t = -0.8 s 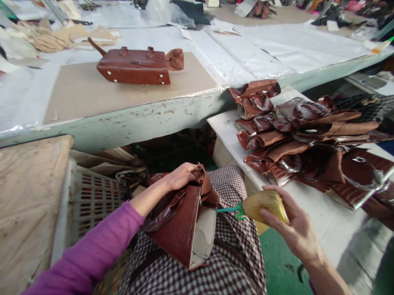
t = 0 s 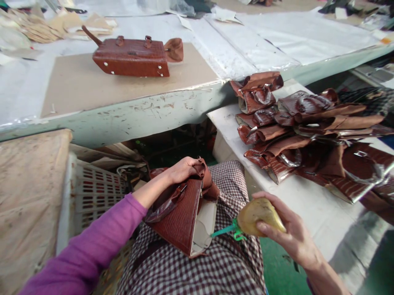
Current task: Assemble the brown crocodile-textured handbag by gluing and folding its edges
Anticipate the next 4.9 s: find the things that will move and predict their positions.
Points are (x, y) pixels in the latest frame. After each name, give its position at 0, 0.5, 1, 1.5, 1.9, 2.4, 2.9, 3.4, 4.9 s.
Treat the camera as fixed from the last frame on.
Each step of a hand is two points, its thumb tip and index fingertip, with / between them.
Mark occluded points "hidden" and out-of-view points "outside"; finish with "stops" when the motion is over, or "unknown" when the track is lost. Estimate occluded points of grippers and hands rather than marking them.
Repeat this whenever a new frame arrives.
yellow glue bottle with green nozzle: (257, 218) (261, 204) (261, 216) (275, 204) (251, 205) (246, 207) (246, 213) stops
brown crocodile-textured handbag: (183, 211) (183, 211) (182, 210) (171, 194) (169, 197) (168, 199) (165, 197) (161, 208) (153, 224)
left hand: (209, 172)/(198, 176) (210, 172)/(200, 176) (203, 169)/(194, 175) (187, 186)/(198, 181) (185, 184)/(192, 182) (184, 189)/(191, 188) (182, 196)/(190, 192) (175, 217)/(183, 207) (163, 233)/(169, 232)
right hand: (258, 221)/(256, 197) (259, 208)/(262, 189) (266, 216)/(259, 196) (282, 204)/(276, 189) (251, 211)/(254, 190) (244, 212)/(246, 193) (245, 216)/(246, 197) (245, 218)/(247, 199) (246, 211)/(247, 203)

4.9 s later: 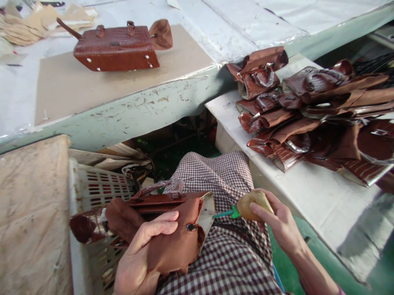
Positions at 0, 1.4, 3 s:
brown crocodile-textured handbag: (154, 225) (156, 222) (158, 203)
left hand: (164, 234)/(171, 232) (167, 232)/(173, 229) (177, 210)/(181, 203)

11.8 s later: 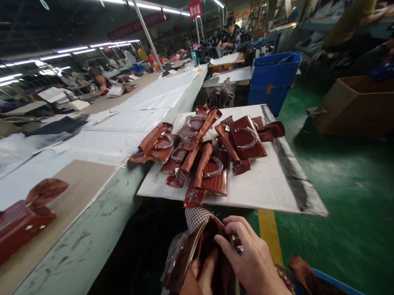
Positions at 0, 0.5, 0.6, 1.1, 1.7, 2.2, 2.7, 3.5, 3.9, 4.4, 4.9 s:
brown crocodile-textured handbag: (203, 261) (200, 267) (202, 269) (198, 287) (180, 284) (183, 278) (175, 285) (179, 281) (182, 276) (184, 266) (186, 263)
right hand: (221, 237)/(226, 239) (223, 232)/(220, 236) (225, 231)/(222, 234) (217, 237)/(212, 241) (199, 246)/(201, 251) (189, 240)/(188, 233) (185, 236)/(190, 242) (184, 233)/(187, 241) (186, 230)/(189, 238) (191, 234)/(192, 236) (193, 230)/(194, 236)

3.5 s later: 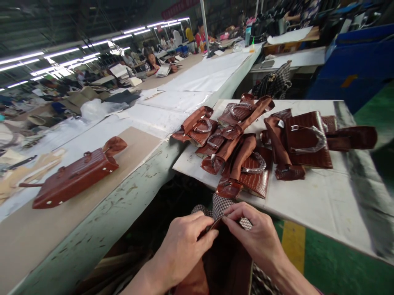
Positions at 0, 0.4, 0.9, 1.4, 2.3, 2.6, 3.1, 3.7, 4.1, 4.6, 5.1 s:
brown crocodile-textured handbag: (220, 261) (224, 257) (227, 249) (229, 248) (205, 251) (200, 274) outside (220, 270) (230, 259) (231, 249) (231, 253)
left hand: (213, 232)/(214, 241) (217, 227)/(218, 233) (219, 219)/(225, 221) (220, 223)/(226, 224) (209, 203)/(220, 202) (189, 206)/(200, 207) (150, 247)/(167, 244) (188, 236)/(197, 226) (214, 217)/(213, 218) (208, 211)/(212, 219) (204, 228)/(202, 238)
right hand: (227, 219)/(230, 228) (229, 216)/(232, 225) (235, 222)/(237, 225) (236, 219)/(239, 226) (238, 224)/(231, 215) outside unknown

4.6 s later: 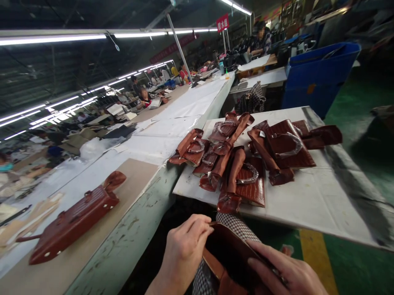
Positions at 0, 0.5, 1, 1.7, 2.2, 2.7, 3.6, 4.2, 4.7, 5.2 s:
brown crocodile-textured handbag: (233, 262) (234, 267) (241, 265) (246, 269) (238, 272) (234, 273) (234, 275) (234, 277) (232, 276) (231, 271)
left hand: (207, 227)/(212, 234) (207, 246)/(205, 256) (220, 234)/(217, 241) (219, 228)/(216, 244) (220, 235)/(218, 252) (216, 238)/(218, 249) (209, 256)/(213, 249) (215, 257)/(221, 245) (221, 254)/(222, 245) (218, 245)/(220, 246)
right hand: (257, 264)/(244, 247) (254, 255)/(244, 241) (256, 257)/(246, 243) (259, 255)/(246, 249) (237, 256)/(227, 234) (230, 233)/(221, 239) (236, 233)/(229, 239) (229, 245)/(225, 245) (226, 243)/(231, 247) (230, 235)/(231, 243)

